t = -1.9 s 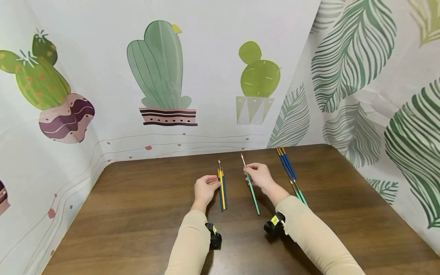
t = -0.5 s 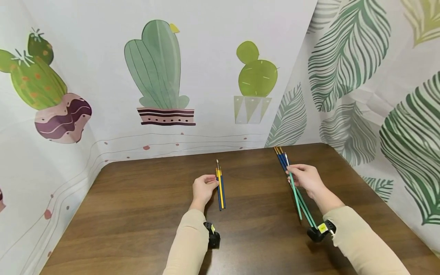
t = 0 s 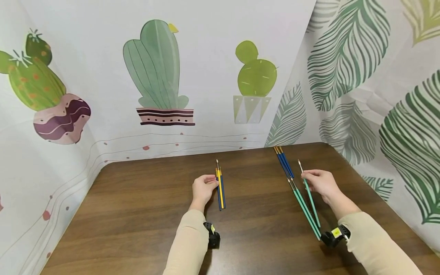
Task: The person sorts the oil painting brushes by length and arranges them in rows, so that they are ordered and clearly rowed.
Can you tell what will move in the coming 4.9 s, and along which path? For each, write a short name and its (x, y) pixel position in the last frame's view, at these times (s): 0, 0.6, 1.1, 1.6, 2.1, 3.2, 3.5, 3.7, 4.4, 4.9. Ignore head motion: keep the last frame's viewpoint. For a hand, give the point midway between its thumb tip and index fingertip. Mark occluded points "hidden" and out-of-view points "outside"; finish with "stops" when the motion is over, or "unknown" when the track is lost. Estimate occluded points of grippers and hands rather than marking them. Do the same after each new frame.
long mint-green paintbrush: (309, 194) (313, 201) (310, 204) (309, 206) (308, 207) hidden hidden (303, 202) stops
right hand: (304, 173) (305, 182) (303, 186) (301, 187) (301, 187) (279, 176) (270, 174) (263, 173) (239, 172) (227, 172)

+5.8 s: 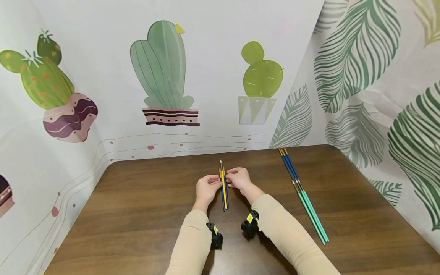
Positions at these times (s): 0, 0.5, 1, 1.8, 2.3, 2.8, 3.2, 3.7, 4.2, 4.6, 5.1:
short blue paintbrush: (227, 189) (228, 189) (229, 189) (244, 182) (253, 180) (270, 177) (284, 173) (294, 168) stops
right hand: (227, 174) (225, 175) (225, 175) (240, 170) (252, 169) (269, 164) (282, 160) (293, 158) stops

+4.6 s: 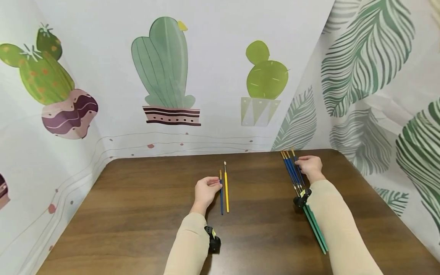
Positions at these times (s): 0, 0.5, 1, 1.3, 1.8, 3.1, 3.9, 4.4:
right hand: (299, 161) (298, 161) (301, 162) (302, 162) (296, 162) (256, 172) (231, 173) (227, 171)

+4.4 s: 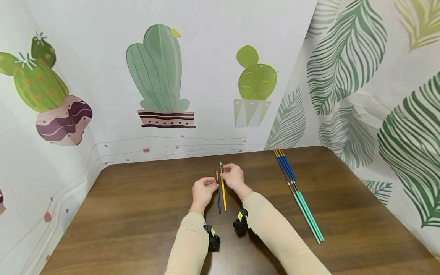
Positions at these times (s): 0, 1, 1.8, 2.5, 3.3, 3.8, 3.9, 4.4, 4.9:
long yellow paintbrush: (223, 187) (223, 172) (245, 188) (261, 188) (280, 191) (286, 194) (288, 194) (296, 194) (306, 197)
right hand: (222, 171) (224, 173) (237, 172) (254, 173) (273, 174) (280, 176) (282, 176) (291, 176) (299, 178)

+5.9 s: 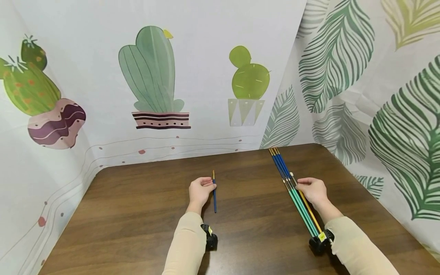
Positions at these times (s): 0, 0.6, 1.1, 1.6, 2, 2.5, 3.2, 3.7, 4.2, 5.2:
short blue paintbrush: (214, 192) (214, 192) (215, 192) (212, 188) (212, 191) (213, 190) (241, 183) (258, 176) (266, 171) (277, 166)
left hand: (215, 183) (215, 183) (216, 183) (214, 183) (213, 183) (213, 180) (240, 175) (257, 169) (263, 164) (270, 160)

